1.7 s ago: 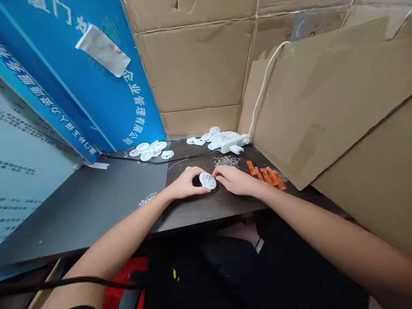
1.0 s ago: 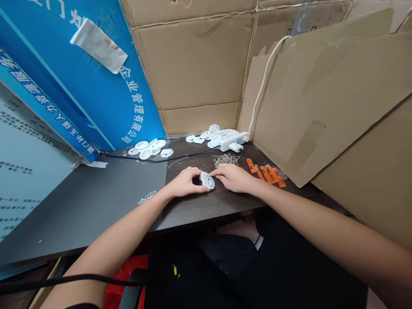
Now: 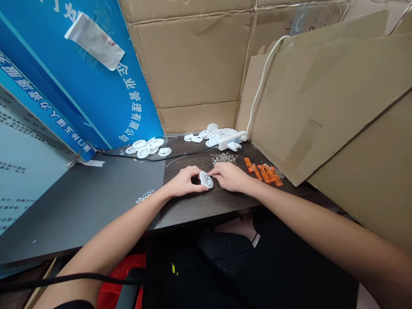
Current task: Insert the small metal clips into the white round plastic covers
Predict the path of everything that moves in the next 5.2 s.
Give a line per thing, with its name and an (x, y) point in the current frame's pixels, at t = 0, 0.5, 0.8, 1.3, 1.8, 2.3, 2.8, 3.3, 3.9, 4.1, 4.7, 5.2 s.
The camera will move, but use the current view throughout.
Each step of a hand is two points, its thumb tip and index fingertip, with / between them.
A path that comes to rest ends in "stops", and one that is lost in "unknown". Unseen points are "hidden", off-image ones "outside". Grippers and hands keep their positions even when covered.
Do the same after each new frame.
left hand: (209, 189)/(206, 181) (208, 187)/(206, 182) (208, 188)/(206, 181) (209, 189)/(204, 183) (200, 181)/(209, 163) (201, 176)/(202, 170) (195, 178)/(197, 168) (145, 208)/(149, 202) (153, 233)/(154, 221) (150, 238)/(158, 235) (198, 162)/(200, 156) (205, 167)/(206, 167)
right hand: (215, 175)/(206, 178) (218, 176)/(208, 178) (218, 176)/(206, 177) (217, 178)/(208, 181) (212, 173)/(213, 173) (211, 175)/(205, 169) (208, 176)/(206, 172) (205, 177)/(205, 175) (208, 178)/(209, 177) (207, 180)/(209, 179) (209, 175)/(210, 175) (209, 171)/(212, 171)

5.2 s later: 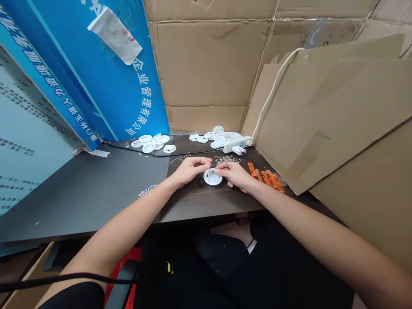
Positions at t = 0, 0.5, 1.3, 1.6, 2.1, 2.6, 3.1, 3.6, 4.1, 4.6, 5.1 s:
white round plastic cover: (213, 176) (211, 178) (212, 177) (212, 178) (212, 165) (219, 163) (219, 174) (214, 181) stops
thin metal hand tool: (227, 165) hidden hidden hidden hidden (235, 156) (232, 161) hidden hidden hidden hidden
left hand: (210, 167)/(210, 167) (210, 170)/(210, 170) (209, 170)/(211, 172) (209, 170)/(211, 172) (206, 170)/(213, 172) (203, 170)/(207, 160) (195, 162)/(199, 163) (204, 168)/(204, 170) (209, 165)/(208, 167) (211, 168)/(207, 168) (212, 165)/(210, 164)
right hand: (213, 171)/(215, 172) (212, 172)/(214, 173) (212, 171)/(214, 174) (212, 172)/(215, 174) (218, 162)/(219, 165) (223, 158)/(225, 160) (222, 168)/(224, 168) (216, 176)/(219, 174) stops

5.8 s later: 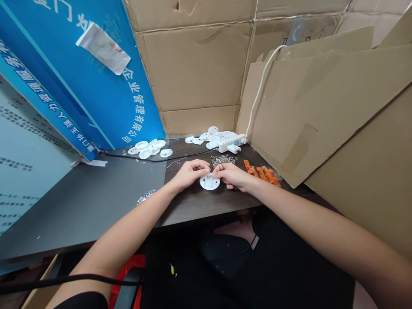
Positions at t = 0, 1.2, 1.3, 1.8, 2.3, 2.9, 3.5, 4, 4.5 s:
white round plastic cover: (209, 181) (209, 180) (210, 180) (210, 180) (210, 180) (213, 178) (214, 178) (215, 175) (212, 177)
left hand: (210, 172)/(210, 172) (210, 174)/(210, 174) (210, 175)/(210, 174) (206, 175)/(208, 176) (205, 175)/(209, 177) (213, 192)/(215, 174) (214, 191)/(213, 173) stops
right hand: (212, 176)/(214, 174) (211, 176)/(215, 175) (211, 176)/(215, 175) (212, 176)/(214, 176) (210, 175)/(215, 175) (214, 171)/(217, 172) (213, 171)/(217, 172) (215, 168)/(219, 170) (222, 173)/(215, 174)

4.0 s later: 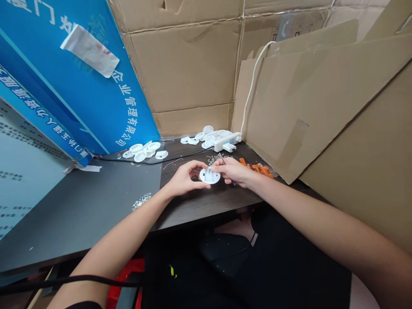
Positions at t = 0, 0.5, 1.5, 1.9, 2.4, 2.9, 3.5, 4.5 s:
left hand: (211, 188)/(208, 170) (211, 189)/(208, 173) (212, 187)/(208, 175) (213, 188)/(208, 176) (210, 186)/(207, 177) (210, 184)/(206, 178) (213, 184)/(207, 166) (202, 170)/(203, 164)
right hand: (210, 168)/(214, 170) (217, 173)/(211, 174) (214, 183)/(213, 179) (212, 185)/(212, 178) (212, 183)/(211, 179) (211, 181)/(210, 178) (215, 165)/(217, 168) (206, 165)/(213, 168)

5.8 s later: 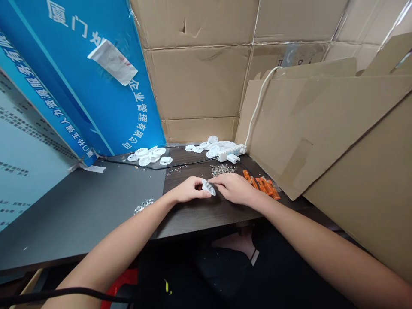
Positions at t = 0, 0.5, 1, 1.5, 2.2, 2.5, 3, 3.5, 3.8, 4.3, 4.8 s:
right hand: (215, 185)/(204, 186) (215, 185)/(202, 185) (217, 188)/(204, 188) (217, 192)/(212, 194) (217, 189)/(211, 194) (219, 189)/(210, 193) (219, 191)/(212, 195) (217, 190)/(209, 193) (217, 189)/(209, 192) (217, 191)/(212, 194) (217, 188)/(210, 191)

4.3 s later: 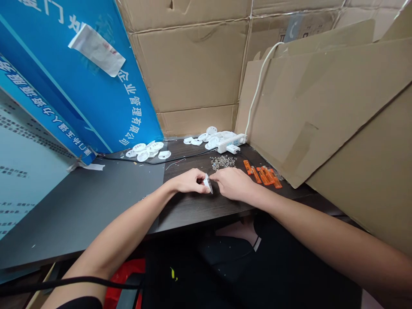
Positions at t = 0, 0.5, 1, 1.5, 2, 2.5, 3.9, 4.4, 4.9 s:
white round plastic cover: (208, 183) (206, 183) (207, 182) (207, 182) (207, 183) (210, 175) (191, 162) (125, 142) hidden
left hand: (208, 193)/(203, 190) (207, 191)/(206, 189) (207, 192)/(206, 189) (208, 192)/(207, 189) (208, 192)/(206, 189) (214, 190)/(216, 168) (187, 158)/(186, 159) (150, 138)/(141, 139) unknown
right hand: (216, 183)/(212, 186) (217, 180)/(210, 183) (218, 180)/(209, 183) (220, 182)/(213, 186) (220, 186)/(212, 189) (213, 169)/(213, 163) (209, 174)/(208, 164) (207, 191)/(206, 183) (203, 198)/(202, 192)

